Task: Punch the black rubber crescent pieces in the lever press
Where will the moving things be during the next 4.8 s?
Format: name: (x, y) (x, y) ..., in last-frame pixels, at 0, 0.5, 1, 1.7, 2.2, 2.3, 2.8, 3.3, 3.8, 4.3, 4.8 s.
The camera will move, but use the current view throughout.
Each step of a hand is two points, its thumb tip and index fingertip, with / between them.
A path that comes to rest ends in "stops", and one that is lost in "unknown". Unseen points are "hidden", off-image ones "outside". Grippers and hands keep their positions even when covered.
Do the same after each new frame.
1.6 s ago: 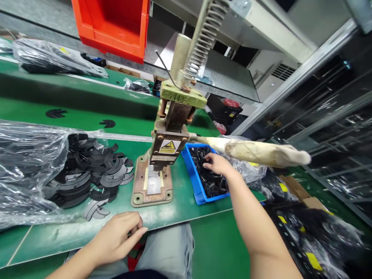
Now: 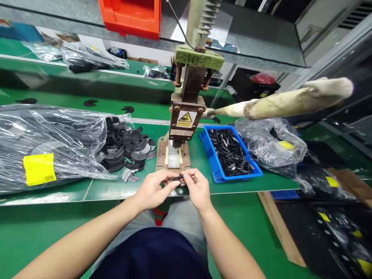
tape-wrapped press lever: (264, 107) (264, 107) (241, 144) (217, 154) (217, 153) (217, 152) (218, 154) (218, 154) (217, 153) stops
small black plastic clip: (178, 178) (169, 152) (175, 151) stops
black rubber crescent piece: hidden hidden hidden hidden (141, 135) (142, 136) (158, 149) (170, 149) stops
left hand: (178, 181)/(179, 178) (168, 154)/(167, 153) (172, 151)/(172, 153) (141, 138)/(134, 131) (146, 143)/(141, 139) (146, 143)/(142, 141) (160, 146)/(156, 148) (173, 147)/(166, 148) (176, 151)/(169, 148) (152, 148)/(152, 147) (133, 161)/(143, 155)
right hand: (185, 174)/(181, 174) (230, 141)/(229, 131) (231, 147)/(237, 154) (209, 171)/(212, 177) (209, 171)/(213, 177) (209, 171)/(213, 176) (209, 172)/(212, 177) (209, 173)/(212, 177) (210, 172)/(213, 177) stops

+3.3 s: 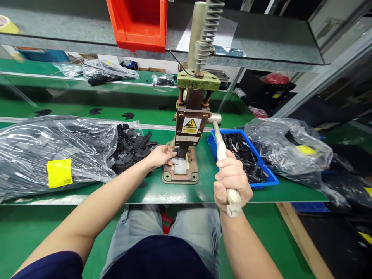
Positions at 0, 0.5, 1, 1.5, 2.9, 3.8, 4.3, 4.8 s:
tape-wrapped press lever: (224, 161) (224, 160) (222, 157) (221, 158) (220, 157) (251, 143) (271, 112) (271, 112)
small black plastic clip: (181, 156) (181, 156) (181, 156) (181, 156) (181, 156) (180, 155) (183, 178) (185, 183)
black rubber crescent piece: (176, 155) (177, 155) (177, 157) (177, 157) (177, 157) (177, 157) (177, 178) (178, 184)
black rubber crescent piece: hidden hidden hidden (145, 164) (172, 151) (172, 156) (169, 176) (171, 180)
left hand: (179, 153)/(172, 154) (182, 157)/(175, 154) (158, 154)/(158, 153) (140, 167)/(150, 161) (177, 155)/(169, 156) (178, 155)/(171, 157) (176, 175)/(165, 177) (181, 180)/(170, 182)
right hand: (215, 181)/(219, 185) (216, 180)/(219, 186) (215, 179)/(220, 185) (215, 178)/(219, 185) (215, 178)/(219, 185) (237, 150)/(259, 128) (177, 180)/(179, 176) (178, 183)/(178, 181)

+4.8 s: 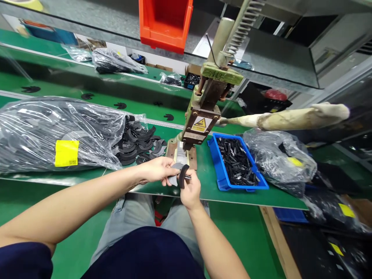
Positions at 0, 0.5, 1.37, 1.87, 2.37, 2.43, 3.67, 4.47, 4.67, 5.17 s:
small black plastic clip: (187, 177) (185, 177) (213, 164) (242, 117) hidden hidden hidden hidden hidden hidden
black rubber crescent piece: (183, 176) (180, 174) (208, 162) (239, 118) hidden hidden hidden hidden hidden hidden
black rubber crescent piece: (175, 173) (177, 178) (202, 162) (238, 119) hidden hidden hidden hidden hidden hidden
small black plastic clip: hidden hidden hidden hidden hidden hidden (243, 158) (191, 183) (189, 183) (184, 168)
left hand: (186, 172)/(175, 174) (180, 172)/(172, 174) (180, 179)/(173, 184) (177, 192)/(172, 195) (176, 192)/(171, 195) (177, 192)/(171, 195) (177, 192)/(170, 194) (187, 187)/(190, 184) (185, 187)/(188, 184) (176, 170)/(179, 169)
right hand: (180, 176)/(180, 175) (182, 178)/(181, 176) (215, 162)/(212, 161) (238, 116)/(242, 115) (232, 151)/(235, 147) (231, 157)/(234, 153) (240, 161)/(240, 154) (194, 186)/(195, 183) (193, 186)/(194, 183) (200, 174)/(200, 169)

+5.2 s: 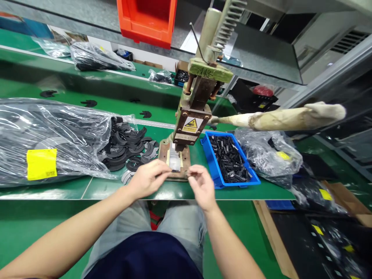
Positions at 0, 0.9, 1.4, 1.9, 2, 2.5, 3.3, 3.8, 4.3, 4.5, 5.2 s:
tape-wrapped press lever: (267, 120) (229, 158) (219, 157) stops
small black plastic clip: (176, 171) (175, 154) stops
black rubber crescent piece: hidden hidden hidden hidden (127, 128) (133, 135) (166, 155) (171, 151) (171, 153) (171, 153) (174, 154)
left hand: (168, 173)/(171, 172) (168, 156)/(174, 156) (141, 139)/(147, 136) (119, 138)/(128, 137) (119, 139)/(124, 134) (127, 141)/(129, 140) (170, 151)/(165, 153) (173, 150)/(166, 153) (177, 153)/(172, 153) (176, 153)/(173, 152) (127, 166)/(131, 160)
right hand: (193, 176)/(193, 170) (223, 177)/(223, 178) (213, 180)/(214, 186) stops

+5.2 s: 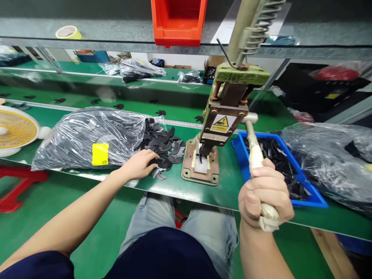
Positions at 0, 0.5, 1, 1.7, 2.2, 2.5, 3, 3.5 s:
tape-wrapped press lever: (257, 163) (257, 163) (257, 163) (255, 163) (258, 162) (338, 105) (345, 113) (345, 113)
small black plastic clip: (203, 155) (203, 155) (203, 155) (203, 155) (203, 155) (199, 155) (205, 184) (206, 186)
black rubber crescent piece: (201, 157) (201, 157) (201, 157) (201, 157) (201, 157) (197, 155) (201, 183) (201, 184)
black rubber crescent piece: hidden (166, 161) (174, 149) (193, 152) (194, 153) (189, 155) (191, 180) (192, 180)
left hand: (156, 164)/(159, 159) (161, 166)/(165, 164) (176, 155)/(173, 152) (198, 155)/(190, 154) (200, 155)/(192, 154) (197, 153)/(188, 155) (199, 178)/(188, 179) (204, 180)/(192, 181)
right hand: (249, 190)/(250, 197) (246, 190)/(250, 197) (248, 190)/(250, 198) (249, 192)/(250, 198) (258, 188)/(258, 193) (310, 143)/outside (195, 181)/(196, 179) (198, 184)/(199, 183)

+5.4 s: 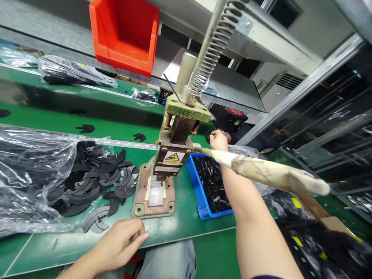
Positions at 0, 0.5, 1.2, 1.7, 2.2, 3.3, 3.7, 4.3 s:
tape-wrapped press lever: (253, 168) (253, 168) (253, 168) (253, 168) (253, 168) (202, 196) stops
small black plastic clip: hidden hidden (211, 174) (147, 235) (143, 211) (154, 188) stops
left hand: (145, 235)/(136, 243) (143, 230)/(134, 242) (141, 230)/(145, 233) (142, 230)/(146, 214) (139, 205)/(142, 203) (123, 159)/(125, 153) (123, 160)/(124, 150) (115, 181)/(125, 175)

